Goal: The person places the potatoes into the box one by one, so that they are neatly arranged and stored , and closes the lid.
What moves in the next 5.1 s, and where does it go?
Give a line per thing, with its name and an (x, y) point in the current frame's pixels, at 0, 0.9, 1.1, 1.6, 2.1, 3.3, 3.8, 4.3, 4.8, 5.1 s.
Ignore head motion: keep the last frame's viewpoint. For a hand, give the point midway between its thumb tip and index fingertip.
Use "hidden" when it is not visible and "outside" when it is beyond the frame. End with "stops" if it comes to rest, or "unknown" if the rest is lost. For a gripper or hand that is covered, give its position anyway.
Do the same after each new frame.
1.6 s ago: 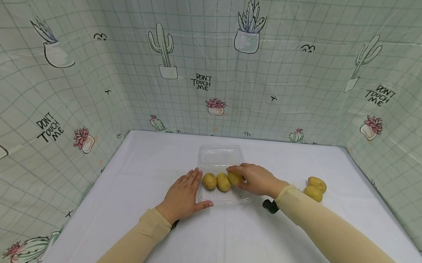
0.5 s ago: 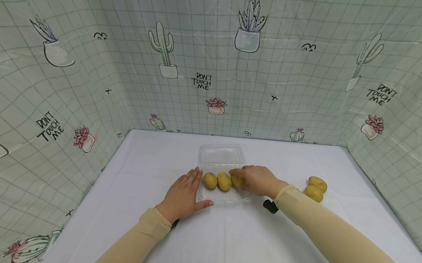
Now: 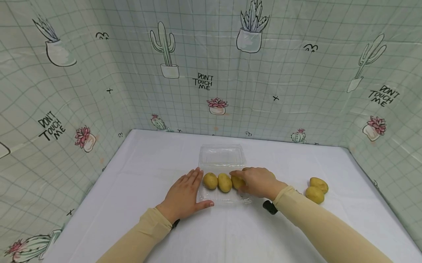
right hand: (236, 183) (248, 175) (256, 174) (266, 176) (263, 177) stops

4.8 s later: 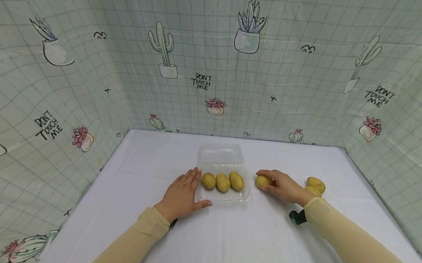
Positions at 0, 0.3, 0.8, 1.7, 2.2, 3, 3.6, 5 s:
yellow potato: (264, 182) (264, 182) (264, 182) (268, 176) (255, 173) (225, 185) (215, 191) (209, 192)
right hand: (260, 180) (260, 180) (260, 181) (264, 175) (251, 173) (221, 186) (213, 190) (212, 189)

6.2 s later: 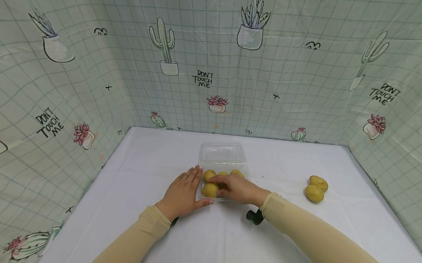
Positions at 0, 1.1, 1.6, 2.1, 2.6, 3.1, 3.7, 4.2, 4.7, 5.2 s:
right hand: (214, 187) (218, 184) (240, 181) (273, 187) (302, 185) (315, 185) (316, 190) (313, 191) (312, 192) (310, 193)

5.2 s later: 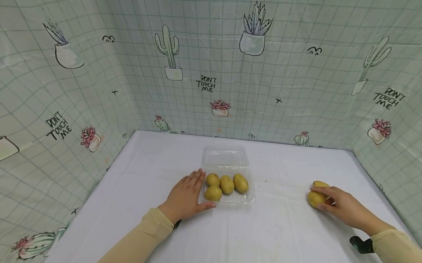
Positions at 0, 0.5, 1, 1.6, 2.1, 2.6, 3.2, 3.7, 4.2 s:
yellow potato: (316, 199) (315, 200) (315, 199) (300, 191) (287, 185) (271, 181) (243, 184) (233, 189) (230, 193)
right hand: (313, 197) (311, 198) (310, 198) (298, 190) (285, 184) (269, 181) (242, 183) (233, 188) (229, 193)

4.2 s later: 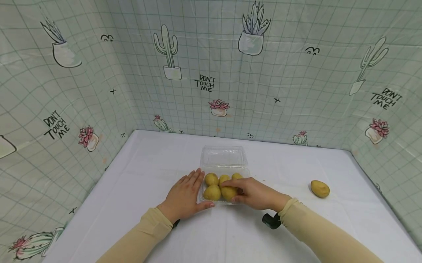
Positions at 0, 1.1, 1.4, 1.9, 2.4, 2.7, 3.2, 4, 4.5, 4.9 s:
right hand: (228, 192) (227, 191) (228, 192) (229, 191) (230, 192) (229, 192) (230, 193) (232, 192) (249, 182) (270, 182)

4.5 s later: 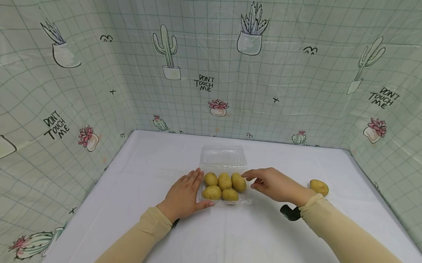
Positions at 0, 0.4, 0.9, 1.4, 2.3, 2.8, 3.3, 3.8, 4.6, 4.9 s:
right hand: (248, 181) (269, 182) (288, 185) (304, 184) (315, 182) (315, 184) (315, 184) (314, 184) (312, 185) (310, 184)

